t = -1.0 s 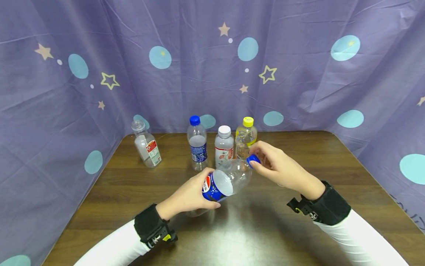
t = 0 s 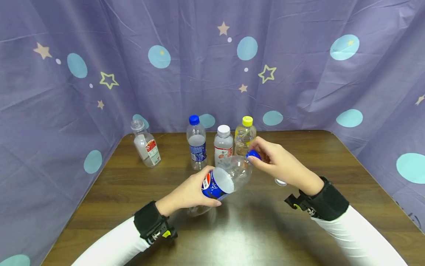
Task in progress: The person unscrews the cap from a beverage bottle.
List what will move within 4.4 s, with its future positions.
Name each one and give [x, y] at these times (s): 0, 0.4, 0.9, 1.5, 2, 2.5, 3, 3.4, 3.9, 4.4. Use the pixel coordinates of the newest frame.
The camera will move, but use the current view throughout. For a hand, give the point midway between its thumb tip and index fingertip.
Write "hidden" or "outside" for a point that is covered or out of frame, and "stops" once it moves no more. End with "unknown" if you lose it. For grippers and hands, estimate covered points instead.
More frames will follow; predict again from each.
right hand: [254, 157] [255, 153] [258, 155] [258, 154] [259, 156] [259, 157] [262, 157] [259, 159] [257, 159] [260, 157]

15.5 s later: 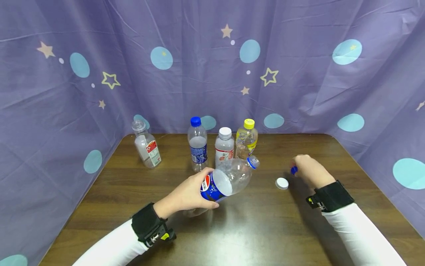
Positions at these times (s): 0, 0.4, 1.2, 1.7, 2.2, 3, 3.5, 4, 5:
large clear Pepsi bottle: [216, 185] [216, 185] [216, 185] [214, 184] [189, 156] [163, 151] [162, 148] stops
blue Pepsi bottle cap: [294, 170] [291, 180] [292, 182] hidden hidden hidden hidden hidden hidden
right hand: [299, 172] [297, 183] [279, 166] [273, 183] [277, 181] [279, 182] [278, 183] stops

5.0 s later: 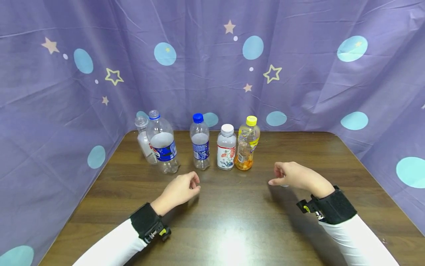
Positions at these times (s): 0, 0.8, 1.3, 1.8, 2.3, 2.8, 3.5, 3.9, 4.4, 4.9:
small clear water bottle with blue label: [201, 144] [200, 144] [198, 143] [210, 160] [221, 180] [226, 182] [225, 182] [225, 183] [222, 191] [226, 180]
blue water bottle cap: [198, 117] [198, 117] [196, 114] [219, 128] [240, 153] [248, 157] [250, 157] [251, 160] [250, 173] [255, 155]
left hand: [202, 184] [202, 142] [206, 142] [218, 163] [229, 184] [232, 186] [232, 187] [231, 189] [232, 198] [231, 185]
right hand: [278, 182] [280, 184] [278, 184] [273, 182] [270, 171] [256, 153] [251, 159] [254, 162] [253, 174] [258, 158]

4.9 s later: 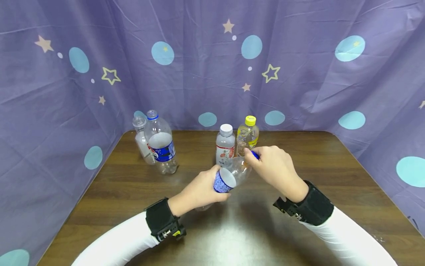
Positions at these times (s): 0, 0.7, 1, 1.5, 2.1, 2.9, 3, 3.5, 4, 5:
small clear water bottle with blue label: [225, 180] [226, 182] [225, 189] [224, 177] [226, 186] [225, 178] stops
blue water bottle cap: [254, 155] [255, 158] [255, 167] [253, 155] [252, 157] stops
left hand: [231, 185] [233, 188] [234, 197] [230, 184] [235, 190] [230, 183] stops
right hand: [257, 158] [259, 162] [256, 168] [255, 158] [254, 159] [255, 155] [254, 156] [253, 158] [256, 156] [252, 154]

